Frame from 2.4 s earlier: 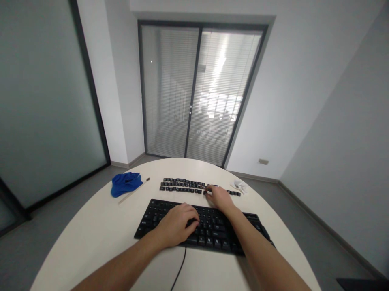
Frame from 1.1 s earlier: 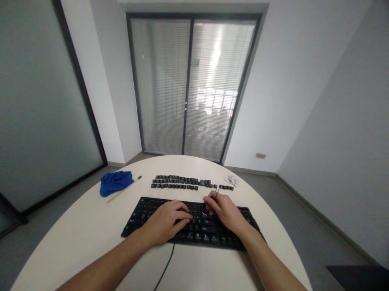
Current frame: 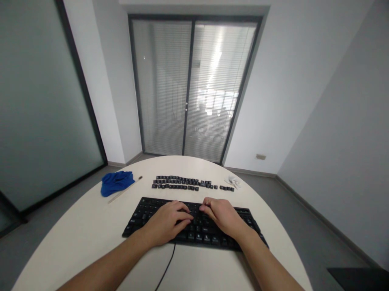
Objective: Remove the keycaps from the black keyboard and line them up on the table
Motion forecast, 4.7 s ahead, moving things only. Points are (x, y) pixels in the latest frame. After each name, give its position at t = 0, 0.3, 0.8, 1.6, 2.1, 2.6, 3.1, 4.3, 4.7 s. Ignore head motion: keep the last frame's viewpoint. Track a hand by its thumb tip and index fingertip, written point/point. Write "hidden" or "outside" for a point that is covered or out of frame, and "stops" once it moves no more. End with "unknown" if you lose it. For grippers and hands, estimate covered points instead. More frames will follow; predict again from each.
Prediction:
wire keycap puller: (207, 203) (204, 203) (212, 202) (210, 198) (201, 207) (202, 205) (204, 203) (211, 194) (208, 188)
black keycap: hidden hidden hidden (198, 209) (186, 207) (192, 204) (195, 200) (206, 197) (203, 192)
left hand: (189, 221)/(195, 220) (189, 221)/(195, 220) (189, 221)/(194, 221) (191, 220)/(193, 211) (188, 213)/(188, 206) (189, 216)/(188, 213) (187, 208)/(186, 205) (189, 229)/(192, 223) (189, 229)/(192, 223)
right hand: (200, 206)/(202, 212) (197, 206)/(200, 211) (204, 204)/(204, 211) (201, 196)/(199, 204) (189, 207)/(184, 204) (193, 202)/(189, 203) (199, 199)/(194, 202) (208, 198)/(208, 195) (207, 194)/(205, 191)

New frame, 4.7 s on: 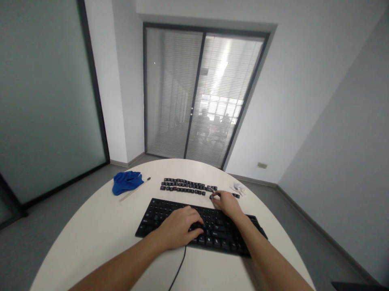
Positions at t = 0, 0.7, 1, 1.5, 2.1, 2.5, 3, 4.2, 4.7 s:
black keyboard: (204, 226) (204, 226) (204, 226) (200, 227) (195, 226) stops
wire keycap puller: (216, 193) (213, 191) (212, 190) (227, 193) (223, 203) (224, 203) stops
left hand: (202, 232)/(204, 227) (201, 232)/(204, 226) (201, 232)/(204, 226) (199, 228)/(200, 226) (200, 221)/(196, 223) (199, 220)/(197, 223) (207, 224)/(203, 222) (206, 224)/(208, 223) (207, 224)/(210, 223)
right hand: (214, 199)/(213, 196) (211, 197)/(210, 194) (208, 196)/(208, 192) (222, 191)/(218, 198) (217, 201)/(214, 210) (219, 200)/(215, 210) (220, 200)/(216, 210) (220, 204)/(218, 213) (221, 198)/(217, 208)

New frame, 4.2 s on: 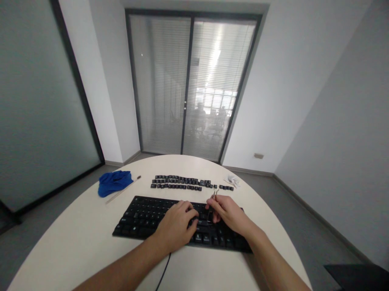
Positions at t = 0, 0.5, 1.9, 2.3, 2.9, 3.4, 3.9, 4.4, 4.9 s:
wire keycap puller: (214, 199) (217, 198) (211, 200) (205, 200) (200, 207) (201, 204) (204, 198) (207, 197) (212, 195)
black keycap: hidden hidden hidden hidden hidden hidden hidden (195, 211) (186, 208)
left hand: (195, 220)/(198, 219) (196, 221)/(200, 219) (197, 222)/(204, 215) (198, 219)/(200, 215) (196, 218)/(195, 217) (196, 218)/(197, 215) (196, 214)/(196, 217) (195, 217)/(197, 209) (194, 212)/(195, 206)
right hand: (208, 199)/(208, 208) (211, 193)/(208, 202) (204, 203)/(205, 210) (199, 202)/(202, 211) (195, 211)/(195, 216) (195, 208)/(196, 215) (199, 199)/(199, 210) (199, 200)/(197, 208) (207, 192)/(202, 196)

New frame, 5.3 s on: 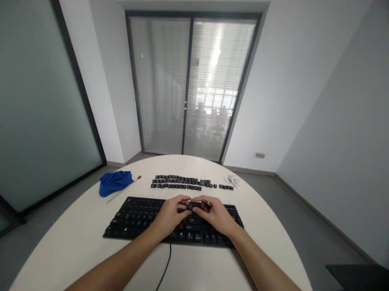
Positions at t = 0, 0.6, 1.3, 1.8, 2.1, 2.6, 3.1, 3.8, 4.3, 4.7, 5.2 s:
wire keycap puller: (204, 205) (203, 204) (219, 192) (214, 188) (210, 186) (212, 184) (216, 195) (218, 197) (207, 203) (211, 202) (214, 199)
black keycap: (190, 207) (192, 206) (210, 193) (207, 192) (204, 189) stops
left hand: (191, 212)/(192, 200) (190, 211)/(189, 200) (191, 217)/(194, 208) (191, 217)/(195, 213) (191, 217)/(194, 214) (195, 220)/(199, 212) (197, 222)/(202, 217) (196, 220)/(202, 217) (196, 220)/(202, 216) (197, 222)/(205, 214) (197, 221)/(204, 212)
right hand: (194, 208)/(190, 203) (196, 208)/(192, 204) (214, 196)/(213, 194) (212, 194)/(211, 192) (210, 191)/(208, 188) (207, 182)/(206, 185) (210, 193)/(208, 201) (209, 192)/(210, 202) (200, 206)/(202, 212) (204, 205)/(205, 212) (205, 198)/(205, 206)

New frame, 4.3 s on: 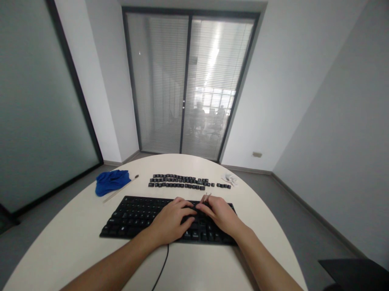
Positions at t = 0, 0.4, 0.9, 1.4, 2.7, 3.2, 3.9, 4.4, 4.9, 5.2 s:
wire keycap puller: (205, 201) (209, 200) (211, 197) (205, 202) (217, 195) (219, 192) (211, 187) (219, 187) (213, 197) (208, 202)
black keycap: hidden hidden (200, 209) (191, 206) (208, 191) (212, 193) (205, 188) stops
left hand: (193, 219)/(199, 214) (194, 220)/(203, 212) (195, 219)/(201, 210) (191, 213)/(194, 206) (191, 206)/(192, 206) (190, 210)/(192, 208) (189, 211)/(192, 208) (191, 216)/(194, 211) (193, 219)/(196, 215) (194, 220)/(198, 214)
right hand: (197, 204)/(200, 210) (201, 203)/(203, 210) (202, 197)/(202, 204) (194, 203)/(189, 204) (210, 194)/(209, 190) (215, 195)/(214, 192) (208, 189)/(208, 186) (214, 182)/(211, 189) (206, 199)/(208, 206) (202, 206)/(204, 210)

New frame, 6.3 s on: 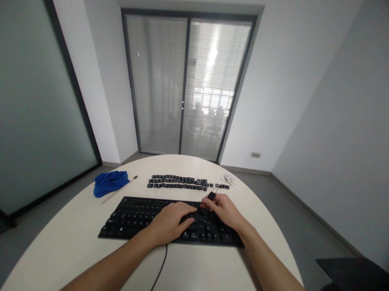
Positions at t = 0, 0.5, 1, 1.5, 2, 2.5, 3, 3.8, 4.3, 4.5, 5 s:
wire keycap puller: (211, 196) (202, 200) (204, 198) (204, 209) (217, 196) (219, 192) (214, 188) (216, 198) (218, 198) (217, 198) (214, 201)
black keycap: (201, 209) (190, 206) (191, 206) (189, 204) (206, 191) (212, 194) (209, 189) stops
left hand: (193, 220)/(199, 212) (190, 211)/(191, 205) (190, 209)/(192, 205) (189, 205)/(188, 203) (190, 208)/(190, 204) (190, 210)/(191, 209) (189, 211)/(191, 210) (194, 225)/(198, 220) stops
right hand: (203, 198)/(203, 206) (191, 201)/(188, 197) (195, 196)/(192, 194) (192, 207)/(188, 202) (210, 193)/(206, 190) (215, 194)/(213, 193) (212, 190)/(210, 188) (211, 190)/(213, 203) (210, 192)/(215, 204) (208, 194)/(213, 205) (206, 208)/(209, 210)

